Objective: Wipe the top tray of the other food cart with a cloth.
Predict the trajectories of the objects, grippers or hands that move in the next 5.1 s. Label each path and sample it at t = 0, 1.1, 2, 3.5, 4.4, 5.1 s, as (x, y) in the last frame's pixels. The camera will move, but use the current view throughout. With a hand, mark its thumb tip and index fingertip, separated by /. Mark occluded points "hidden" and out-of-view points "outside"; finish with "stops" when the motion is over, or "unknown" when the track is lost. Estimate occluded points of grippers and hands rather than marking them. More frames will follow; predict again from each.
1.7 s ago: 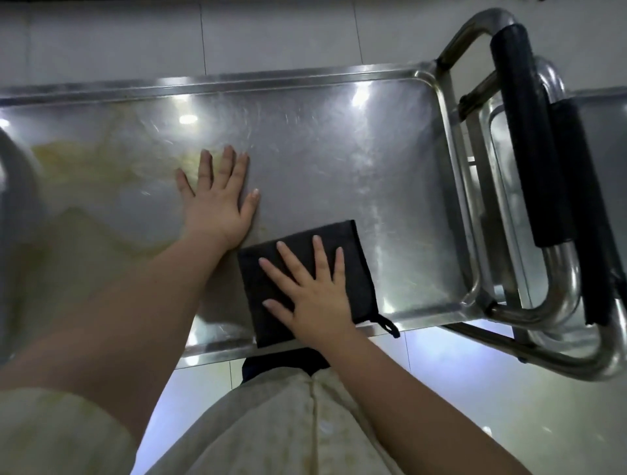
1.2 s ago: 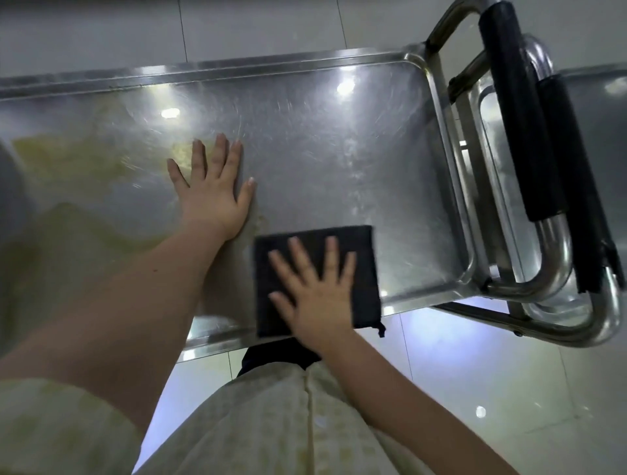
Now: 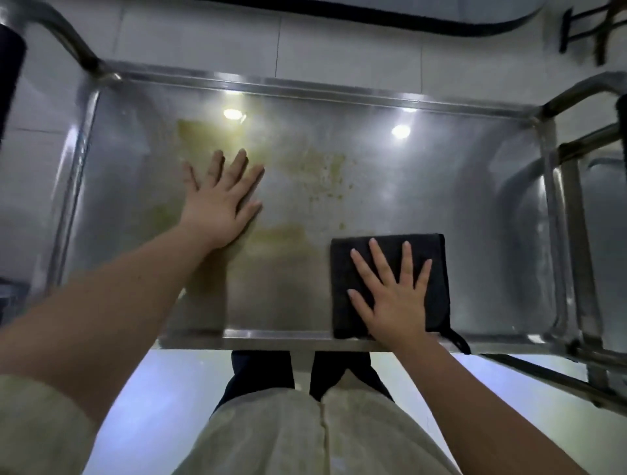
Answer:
dark folded cloth: (390, 286) (343, 146) (318, 136) (447, 185) (325, 235) (407, 286)
left hand: (258, 199)/(257, 165) (257, 195)/(255, 159) (257, 193)/(252, 158) (262, 187)/(259, 152) stops
right hand: (350, 288)/(357, 251) (306, 145)/(316, 113) (276, 135)/(287, 104) (411, 171)/(437, 153) (287, 249)/(299, 209) (370, 287)/(391, 253)

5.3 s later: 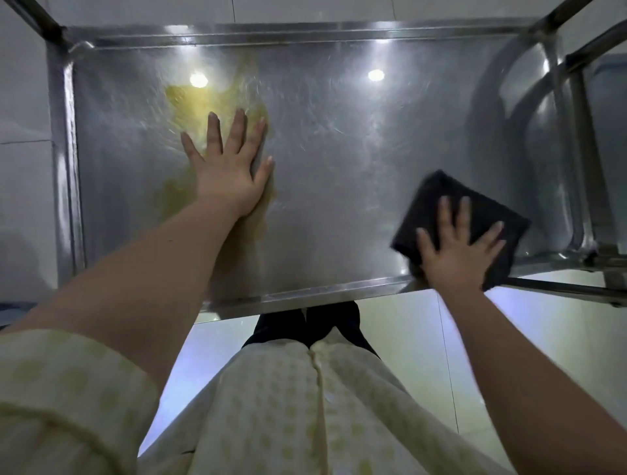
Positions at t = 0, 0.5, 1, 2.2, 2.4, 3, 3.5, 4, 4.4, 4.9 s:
dark folded cloth: (460, 233) (476, 242) (277, 265) (188, 239) (195, 273) (110, 243) (151, 276) (139, 185) (212, 234) (202, 114)
left hand: (269, 156)/(257, 120) (269, 162)/(257, 126) (245, 175)/(243, 140) (249, 229)/(216, 191) (258, 262)/(222, 225) (172, 225)/(130, 190) (216, 255)/(173, 218) (206, 171)/(166, 135) (278, 226)/(241, 191) (265, 100)/(226, 68)
right hand: (420, 229)/(444, 199) (441, 250)/(460, 214) (273, 258)/(279, 218) (305, 200)/(308, 166) (305, 201)/(308, 167) (285, 239)/(289, 203) (287, 242)/(291, 206) (308, 175)/(311, 140) (306, 139)/(307, 109) (310, 140)/(310, 106)

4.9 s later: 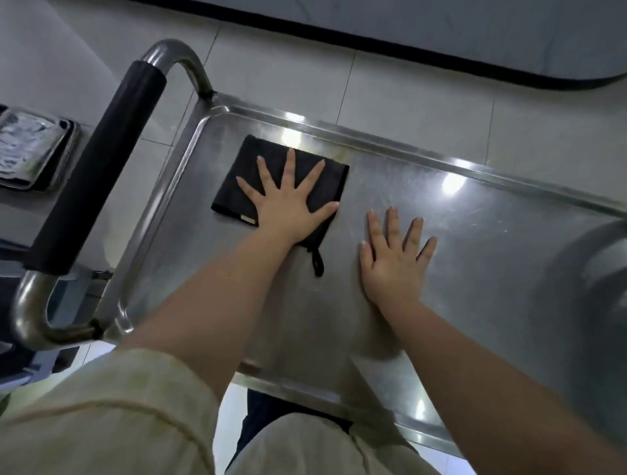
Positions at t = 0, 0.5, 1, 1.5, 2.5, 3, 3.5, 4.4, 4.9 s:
dark folded cloth: (281, 191) (289, 256) (323, 177) (322, 174) (255, 154) (219, 163) (201, 204) (322, 262) (315, 289)
left hand: (338, 198)/(316, 160) (334, 250)/(322, 217) (373, 174)/(357, 144) (371, 175)/(364, 146) (302, 154)/(292, 125) (267, 162)/(253, 133) (249, 202)/(232, 171) (370, 283)/(360, 242) (365, 309)/(353, 266)
right hand: (366, 243)/(377, 213) (364, 244)/(376, 213) (365, 243)/(374, 218) (364, 242)/(377, 213) (336, 217)/(349, 187) (334, 216)/(347, 187) (386, 240)/(404, 211) (394, 238)/(409, 209) (392, 236)/(410, 209)

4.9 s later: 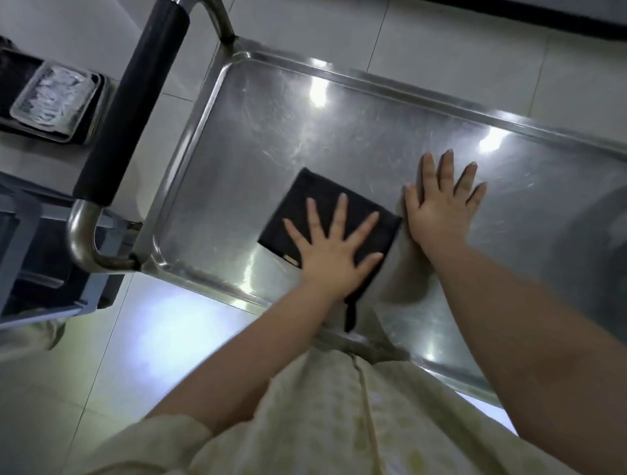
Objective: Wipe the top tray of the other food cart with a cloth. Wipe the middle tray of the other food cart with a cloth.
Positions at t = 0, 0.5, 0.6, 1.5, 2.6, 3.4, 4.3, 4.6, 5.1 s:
dark folded cloth: (330, 233) (243, 254) (311, 263) (351, 266) (351, 254) (474, 174) outside hidden hidden
left hand: (377, 253)/(368, 212) (295, 253)/(271, 216) (360, 282)/(346, 239) (397, 292)/(388, 245) (396, 279)/(390, 239) (478, 113)/(498, 95) unknown
right hand: (411, 186)/(431, 159) (408, 187)/(429, 160) (410, 186)/(431, 160) (418, 194)/(431, 165) (440, 211)/(453, 181) (533, 165)/(546, 151) unknown

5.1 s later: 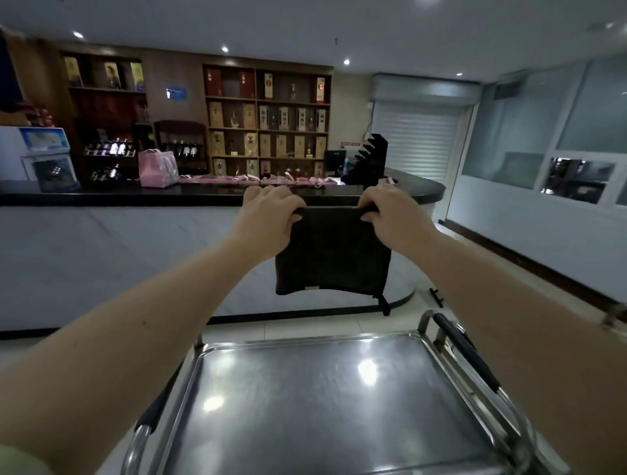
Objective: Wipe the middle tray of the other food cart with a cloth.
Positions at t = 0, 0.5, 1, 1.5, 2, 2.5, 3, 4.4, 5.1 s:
dark folded cloth: (333, 251) (405, 441) outside outside outside outside outside (369, 435) (365, 438)
left hand: (299, 214)/(304, 204) (353, 414)/(359, 407) outside outside (360, 471)/(355, 453) (359, 473)/(356, 455) (351, 461)/(348, 443) (341, 454)/(339, 436) (342, 456)/(335, 436)
right hand: (363, 213)/(358, 209) (430, 401)/(424, 398) outside outside outside outside outside (349, 436)/(353, 417) (345, 439)/(349, 420)

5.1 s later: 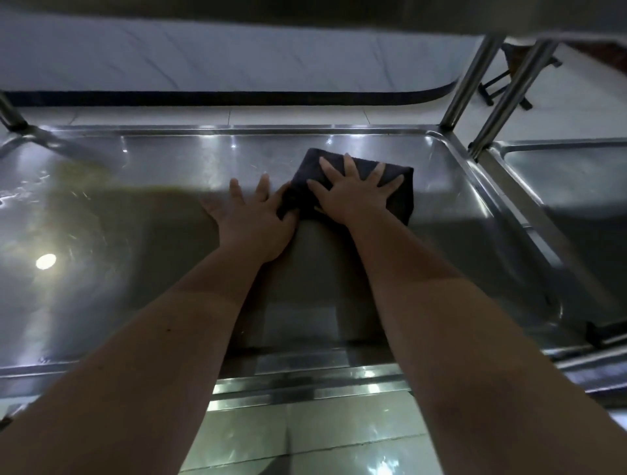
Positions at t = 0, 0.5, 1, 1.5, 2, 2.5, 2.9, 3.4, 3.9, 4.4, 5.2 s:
dark folded cloth: (353, 189) (392, 191) (382, 254) (366, 298) (395, 291) (346, 294) (345, 259) (295, 230) (242, 200) (248, 190) (315, 269)
left hand: (295, 207)/(287, 177) (287, 202)/(284, 175) (291, 202)/(284, 176) (302, 205)/(288, 176) (300, 206)/(288, 178) (180, 223)/(184, 195) (174, 227)/(181, 197) (156, 218)/(153, 191) (161, 217)/(158, 188) (165, 216)/(159, 188) (162, 222)/(158, 194)
right hand: (308, 184)/(323, 158) (353, 189)/(366, 160) (336, 260)/(345, 213) (315, 299)/(331, 249) (344, 290)/(363, 244) (291, 294)/(314, 244) (304, 271)/(313, 222) (262, 242)/(267, 202) (201, 207)/(212, 172) (202, 187)/(219, 160) (277, 285)/(287, 232)

